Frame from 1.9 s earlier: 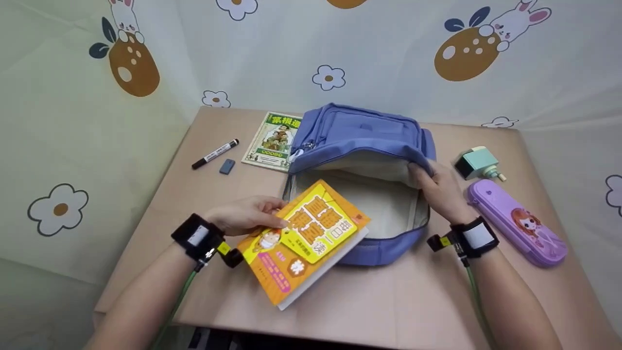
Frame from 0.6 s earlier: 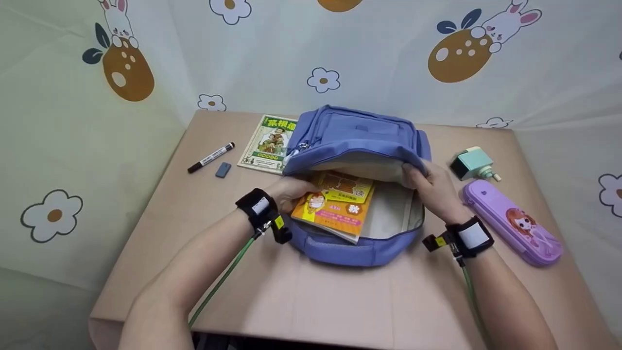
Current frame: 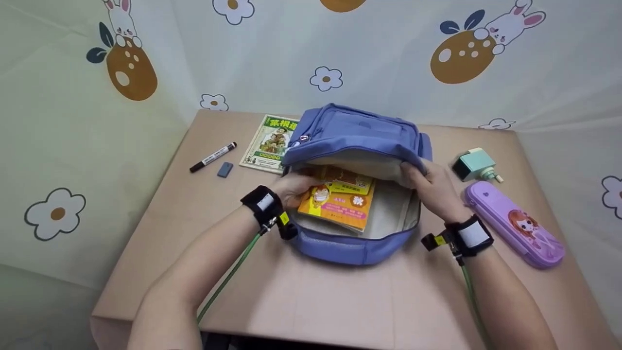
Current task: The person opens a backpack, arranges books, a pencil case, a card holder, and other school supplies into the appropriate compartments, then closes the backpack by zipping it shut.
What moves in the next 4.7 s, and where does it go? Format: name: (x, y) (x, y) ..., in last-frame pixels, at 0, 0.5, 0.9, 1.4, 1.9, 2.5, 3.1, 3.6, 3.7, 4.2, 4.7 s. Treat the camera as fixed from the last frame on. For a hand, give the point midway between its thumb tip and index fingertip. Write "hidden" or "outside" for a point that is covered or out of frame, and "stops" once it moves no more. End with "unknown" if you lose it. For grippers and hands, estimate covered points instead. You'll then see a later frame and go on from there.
orange book: (339, 197) (338, 201) (340, 196) (348, 191) (353, 195) stops
green and cream book: (272, 144) (272, 144) (272, 144) (272, 144) (272, 144) (273, 141) (274, 142) (273, 144) (272, 147) (268, 162) (264, 181)
left hand: (325, 184) (314, 199) (312, 199) (314, 189) (270, 166) (278, 159) (277, 164) (276, 169) (276, 171) (273, 189) (270, 210)
right hand: (406, 176) (404, 178) (403, 178) (408, 177) (413, 175) (422, 175) stops

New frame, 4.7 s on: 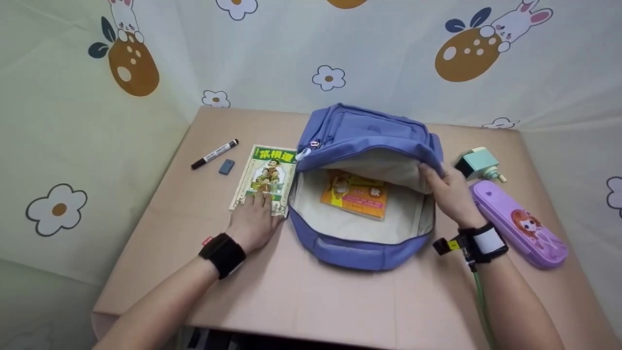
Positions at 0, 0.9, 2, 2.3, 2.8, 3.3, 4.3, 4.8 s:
green and cream book: (265, 179) (258, 203) (253, 200) (242, 199) (257, 218) (312, 223) (358, 194) (356, 190)
left hand: (271, 208) (244, 228) (222, 216) (207, 213) (222, 227) (275, 224) (331, 199) (330, 191)

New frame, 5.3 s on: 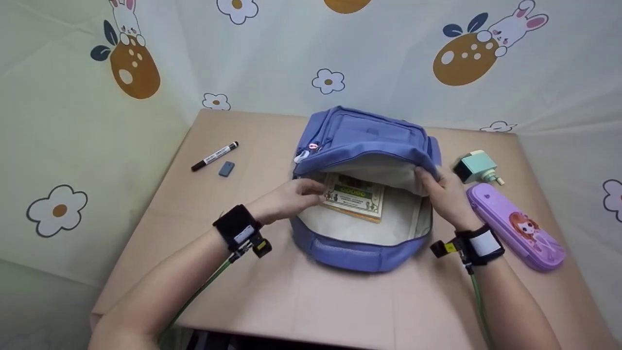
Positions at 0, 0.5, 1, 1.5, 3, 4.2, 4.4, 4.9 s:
left hand: (321, 197) (309, 167) (306, 180) (304, 206) (309, 238) (373, 243) stops
right hand: (418, 180) (415, 183) (413, 187) (406, 200) (392, 240) (432, 193) (426, 195) (420, 194)

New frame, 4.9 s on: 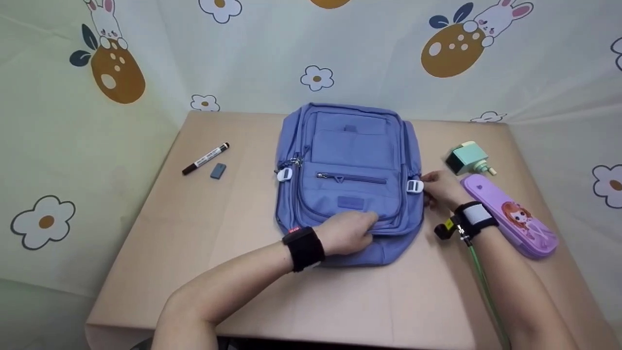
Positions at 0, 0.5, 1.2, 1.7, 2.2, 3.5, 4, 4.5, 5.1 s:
left hand: (365, 236) (366, 237) (366, 236) (372, 238) (386, 240) (385, 237) (386, 237) (370, 244) (361, 227)
right hand: (413, 187) (416, 185) (422, 191) (424, 207) (422, 204) (423, 219) (421, 230) stops

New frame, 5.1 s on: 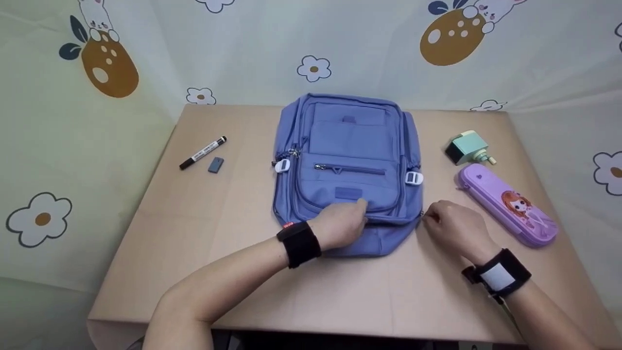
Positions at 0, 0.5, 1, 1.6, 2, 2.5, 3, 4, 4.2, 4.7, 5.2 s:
left hand: (360, 219) (361, 218) (360, 221) (334, 232) (329, 219) (330, 216) (331, 219) (300, 219) stops
right hand: (423, 221) (419, 230) (411, 236) (414, 239) (411, 237) (393, 242) (370, 242) (370, 244) (366, 244) (352, 243) (329, 237)

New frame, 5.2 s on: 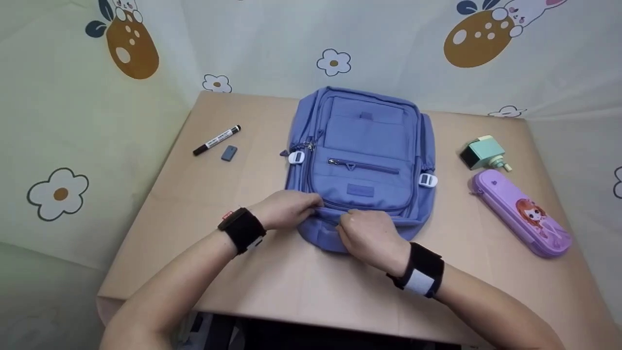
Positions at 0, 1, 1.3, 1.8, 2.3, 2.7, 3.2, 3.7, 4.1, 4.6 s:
left hand: (313, 212) (313, 212) (314, 213) (318, 216) (335, 235) (328, 230) (315, 229) (303, 227) stops
right hand: (341, 232) (387, 221) (385, 226) (382, 224) (382, 224) (382, 225) (382, 224) (381, 225) (371, 225) (340, 224)

